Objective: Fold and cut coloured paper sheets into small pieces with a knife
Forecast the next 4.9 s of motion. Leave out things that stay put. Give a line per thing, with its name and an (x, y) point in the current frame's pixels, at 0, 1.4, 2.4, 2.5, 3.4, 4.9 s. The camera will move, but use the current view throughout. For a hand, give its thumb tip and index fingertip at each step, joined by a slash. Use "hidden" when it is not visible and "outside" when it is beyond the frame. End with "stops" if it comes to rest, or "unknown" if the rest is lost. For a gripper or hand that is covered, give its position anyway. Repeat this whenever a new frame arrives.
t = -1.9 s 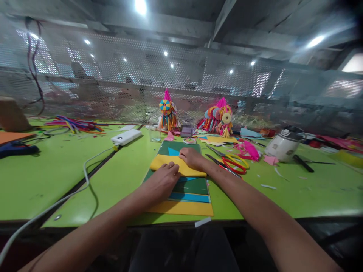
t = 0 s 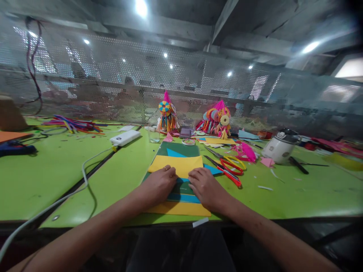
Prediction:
folded yellow paper sheet: (178, 165) (176, 167) (176, 167) (176, 166) (180, 157) (181, 158)
left hand: (173, 182)/(174, 185) (147, 181)/(149, 188) (149, 176)/(150, 184) (148, 176)/(148, 184) (167, 143)/(165, 135) (167, 145)/(167, 141)
right hand: (189, 185)/(187, 182) (201, 186)/(198, 183) (199, 159)/(198, 161) (199, 158)/(199, 160) (206, 148)/(205, 141) (206, 147)/(203, 147)

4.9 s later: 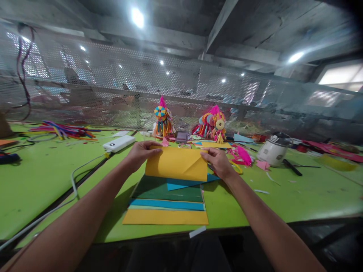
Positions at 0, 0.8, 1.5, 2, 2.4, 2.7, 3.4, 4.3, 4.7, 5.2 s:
folded yellow paper sheet: (177, 164) (180, 163) (179, 165) (184, 151) (179, 150) (175, 150) (184, 167) stops
left hand: (163, 151)/(162, 146) (164, 154)/(165, 147) (164, 155)/(161, 153) (166, 150)/(170, 152) (175, 158)/(176, 159) (172, 156)/(171, 157) (174, 169)/(175, 171) (174, 168)/(172, 171) (174, 166)/(170, 172) (174, 166)/(167, 171)
right hand: (202, 152)/(199, 152) (201, 153)/(203, 154) (201, 154)/(202, 156) (206, 149)/(207, 150) (203, 150)/(204, 150) (197, 155)/(198, 155) (193, 160)/(195, 166) (192, 162)/(196, 168) (191, 163)/(196, 170) (189, 164)/(196, 172)

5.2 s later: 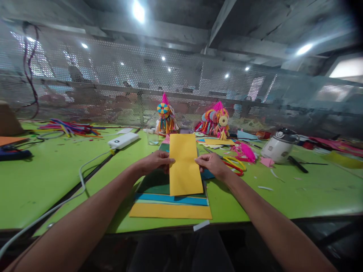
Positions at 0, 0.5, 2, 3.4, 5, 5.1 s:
folded yellow paper sheet: (185, 164) (185, 170) (175, 174) (179, 178) stops
creased blue paper sheet: (207, 175) (207, 175) (204, 173) (196, 150) (176, 159) (178, 153)
left hand: (177, 162)/(171, 167) (171, 148)/(173, 145) (170, 163)/(169, 167) (175, 166)/(175, 168) unknown
right hand: (193, 160)/(199, 168) (193, 162)/(199, 169) (215, 178)/(198, 168) (197, 170)/(197, 173) (195, 161)/(194, 165) (198, 157)/(198, 161)

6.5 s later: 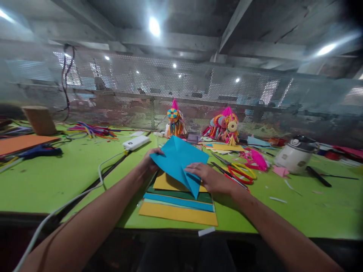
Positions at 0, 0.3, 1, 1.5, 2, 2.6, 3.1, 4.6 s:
creased blue paper sheet: (180, 161) (179, 160) (178, 156) (180, 160) (187, 157) (190, 155) (193, 152) (193, 149)
right hand: (203, 181)/(185, 171) (199, 183)/(182, 174) (194, 172)/(189, 170) (197, 167)/(198, 173) (201, 161)/(207, 166) (206, 158)/(210, 162) (209, 154)/(211, 157) (212, 150)/(218, 158)

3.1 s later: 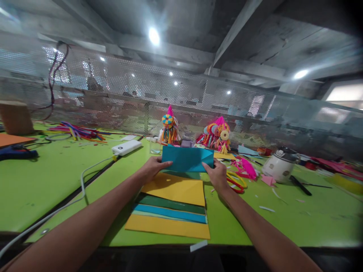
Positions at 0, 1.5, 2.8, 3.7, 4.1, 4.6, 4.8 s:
left hand: (174, 163)/(174, 161) (174, 159)/(168, 155) (173, 158)/(169, 149) (172, 159)/(169, 150) (172, 159)/(169, 150) (170, 158)/(169, 151) (166, 150)/(167, 151)
right hand: (203, 162)/(205, 165) (206, 158)/(212, 166) (207, 158)/(213, 151) (206, 159)/(208, 161) stops

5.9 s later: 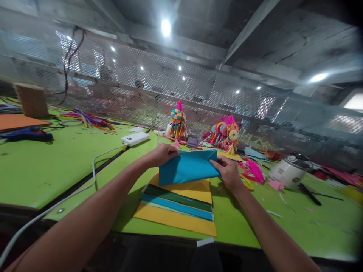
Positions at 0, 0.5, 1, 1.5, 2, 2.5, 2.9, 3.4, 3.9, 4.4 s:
creased blue paper sheet: (188, 167) (187, 169) (187, 169) (187, 169) (186, 168) (184, 174) (182, 179) (178, 180) (182, 178) (184, 179)
left hand: (180, 156)/(176, 160) (180, 157)/(185, 153) (179, 158)/(183, 156) (177, 156)/(181, 157) (184, 156)/(182, 156) (181, 161)/(179, 165) (180, 167)/(178, 171) (181, 167)/(177, 171) (180, 167)/(177, 170) (182, 168)/(182, 169)
right hand: (210, 161)/(210, 161) (210, 163)/(210, 163) (209, 163)/(210, 164) (209, 163)/(210, 164) (207, 163)/(209, 164) (203, 168)/(206, 169) (202, 174)/(203, 162) (178, 193)/(179, 180) (178, 212)/(178, 191) (177, 212)/(179, 194)

